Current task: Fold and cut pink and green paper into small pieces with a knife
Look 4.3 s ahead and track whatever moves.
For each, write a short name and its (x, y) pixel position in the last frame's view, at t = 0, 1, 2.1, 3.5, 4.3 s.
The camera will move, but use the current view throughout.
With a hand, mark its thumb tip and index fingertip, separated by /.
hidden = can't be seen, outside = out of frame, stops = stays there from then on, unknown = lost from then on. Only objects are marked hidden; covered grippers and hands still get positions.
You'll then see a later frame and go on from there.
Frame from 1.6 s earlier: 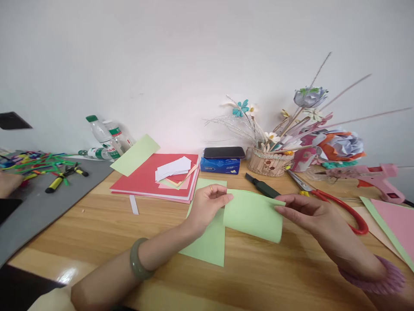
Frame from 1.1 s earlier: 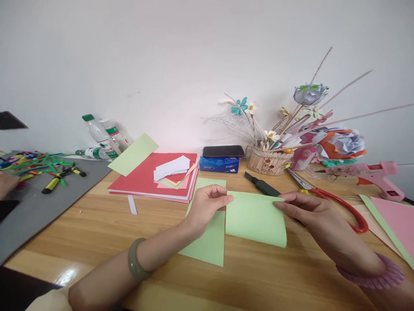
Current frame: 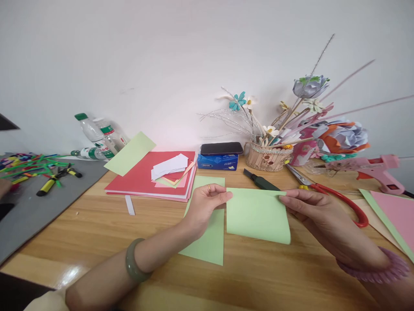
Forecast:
light green paper sheet: (257, 214) (257, 231) (258, 231) (250, 227) (252, 231)
left hand: (236, 193)/(227, 194) (240, 243)/(241, 258) (258, 247)/(269, 239) (256, 248)/(247, 208) (249, 246)/(241, 204)
right hand: (279, 197)/(277, 196) (289, 253)/(282, 263) (300, 263)/(281, 259) (247, 253)/(252, 203) (261, 263)/(269, 216)

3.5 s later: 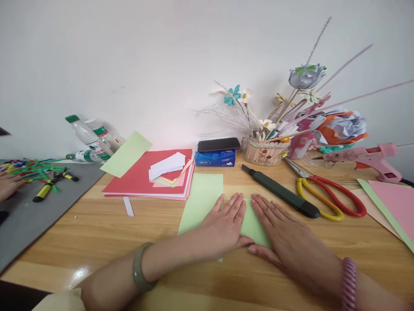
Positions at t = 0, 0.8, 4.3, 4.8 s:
right hand: (247, 248)/(250, 199) (262, 257)/(269, 210) unknown

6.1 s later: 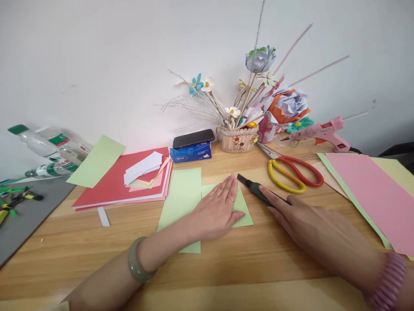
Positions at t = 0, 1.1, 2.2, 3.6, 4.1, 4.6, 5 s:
light green paper sheet: (227, 206) (136, 159) (142, 161) stops
light green paper sheet: (181, 205) (181, 205) (222, 224) (218, 199) stops
dark green utility knife: (270, 199) (242, 181) (211, 167) stops
left hand: (244, 212)/(238, 181) (144, 175)/(148, 156) (189, 221)/(202, 216) (186, 188)/(186, 190) (186, 188)/(185, 193) (184, 187)/(182, 193) (184, 188)/(181, 193)
right hand: (279, 208)/(262, 187) (252, 197)/(241, 181) (231, 227)/(230, 231) (216, 178)/(221, 182) (219, 176)/(224, 184) (221, 177)/(224, 187) (222, 180)/(225, 188)

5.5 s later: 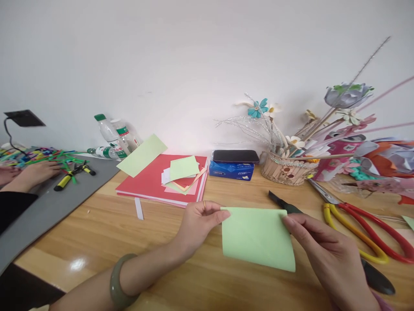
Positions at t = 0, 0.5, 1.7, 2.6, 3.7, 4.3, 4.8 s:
light green paper sheet: (257, 238) (261, 239) (259, 239) (261, 237) (259, 257) (258, 256) (258, 251)
left hand: (231, 213)/(227, 217) (231, 217)/(229, 218) (234, 215)/(230, 216) (236, 219)/(232, 219) (230, 243)/(233, 243) (242, 239)/(249, 241) (241, 239)/(252, 235)
right hand: (282, 220)/(279, 227) (284, 219)/(282, 229) (281, 218)/(280, 217) (281, 213)/(279, 217) (256, 217)/(255, 221) (255, 222)/(250, 218) (250, 287)/(233, 255)

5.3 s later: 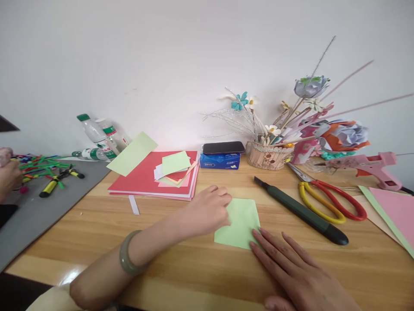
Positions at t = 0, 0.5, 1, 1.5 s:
left hand: (232, 224)/(226, 219) (248, 235)/(255, 212) (250, 241)/(253, 204) (249, 241)/(251, 203)
right hand: (260, 297)/(248, 246) (261, 297)/(246, 245) (269, 262)/(258, 220) (264, 241)/(251, 213)

